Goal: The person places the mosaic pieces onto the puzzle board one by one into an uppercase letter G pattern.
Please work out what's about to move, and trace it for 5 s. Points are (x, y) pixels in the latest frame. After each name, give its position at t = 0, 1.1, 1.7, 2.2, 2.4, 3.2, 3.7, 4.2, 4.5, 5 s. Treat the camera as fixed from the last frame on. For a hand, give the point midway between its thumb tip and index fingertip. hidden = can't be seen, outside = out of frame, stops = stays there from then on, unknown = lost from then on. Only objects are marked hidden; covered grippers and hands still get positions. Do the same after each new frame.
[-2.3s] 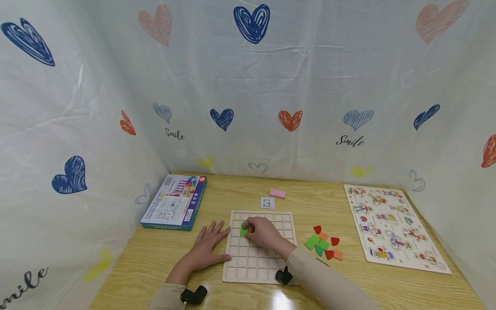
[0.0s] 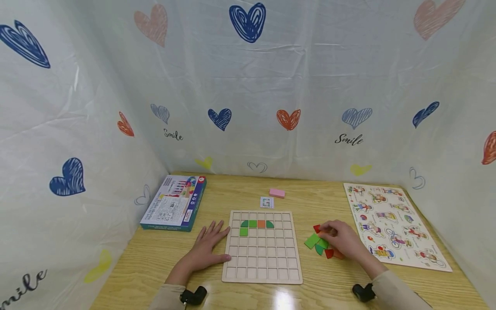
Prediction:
orange square tile: hidden (324, 233) (317, 228) (300, 229) (289, 232) (251, 238) (244, 240) stops
right hand: (319, 235) (322, 235) (314, 229) (296, 230) (286, 232) (249, 239) (241, 242) (241, 245) (242, 244) (249, 242)

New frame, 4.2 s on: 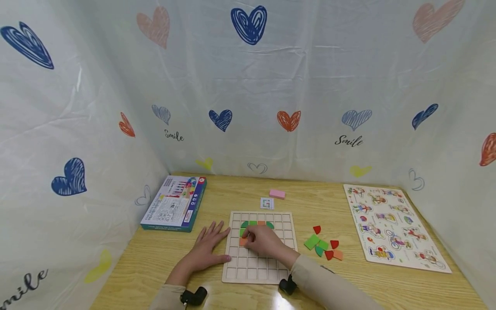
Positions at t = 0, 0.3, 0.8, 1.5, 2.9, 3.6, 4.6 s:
light green square tile: (315, 239) (315, 239) (315, 239) hidden (315, 239) (315, 235) (292, 234)
right hand: (241, 245) (242, 245) (249, 242) (277, 239) (314, 243) (314, 237) (291, 236)

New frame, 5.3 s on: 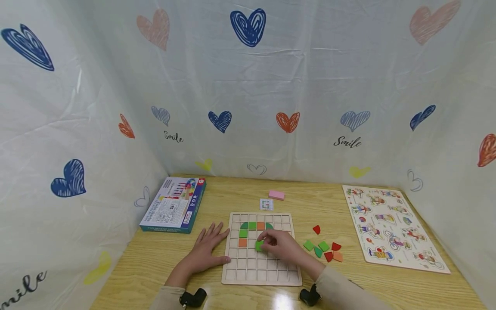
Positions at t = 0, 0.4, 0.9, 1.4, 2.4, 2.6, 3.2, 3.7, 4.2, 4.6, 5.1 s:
light green square tile: (259, 246) (246, 252) (242, 252) stops
red quarter-circle tile: (316, 229) (316, 229) (316, 229) (316, 229) (316, 229) (316, 229) (317, 229) (319, 232) (314, 232) (298, 237) (269, 247)
right hand: (257, 247) (245, 252) (239, 255) (239, 257) (279, 242) (292, 239) (314, 231) (315, 235) (313, 233) (297, 237) (268, 249)

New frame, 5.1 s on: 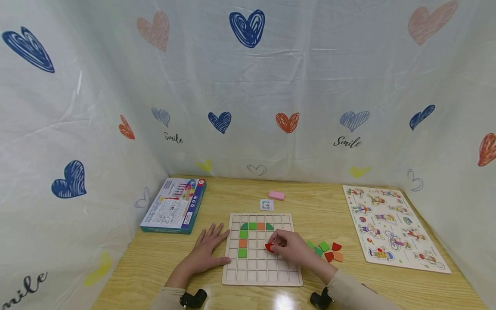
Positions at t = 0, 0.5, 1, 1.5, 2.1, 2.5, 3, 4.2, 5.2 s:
red quarter-circle tile: (269, 247) (246, 259) (241, 263) stops
right hand: (268, 249) (245, 262) (238, 267) (240, 267) (240, 268) (241, 267) (242, 267) (300, 247) (307, 245)

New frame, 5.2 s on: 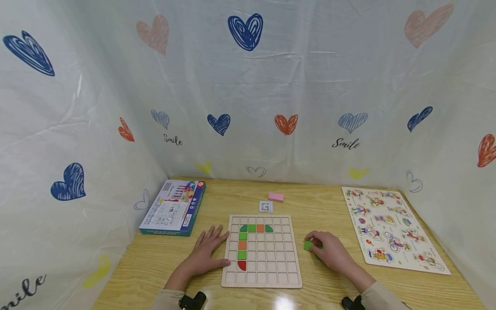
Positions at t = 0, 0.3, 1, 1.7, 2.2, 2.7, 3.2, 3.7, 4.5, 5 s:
light green square tile: (308, 245) (306, 244) (289, 250) (259, 262) (250, 266) stops
right hand: (306, 247) (304, 244) (286, 250) (257, 264) (247, 268) (247, 271) (247, 268) (245, 267) (269, 257) (300, 251)

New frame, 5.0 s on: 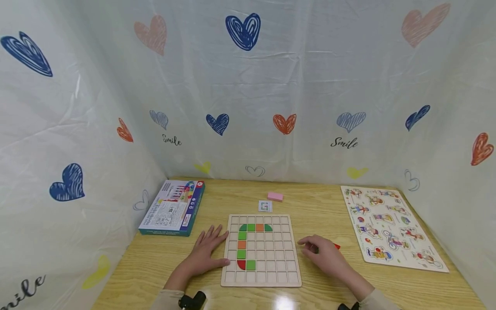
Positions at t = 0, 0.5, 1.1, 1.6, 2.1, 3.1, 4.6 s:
orange square tile: hidden hidden (337, 257) (338, 254) (323, 252) (272, 260) (260, 265)
right hand: (299, 250) (326, 255) (336, 260) (336, 256) (321, 254) (270, 261) (257, 269)

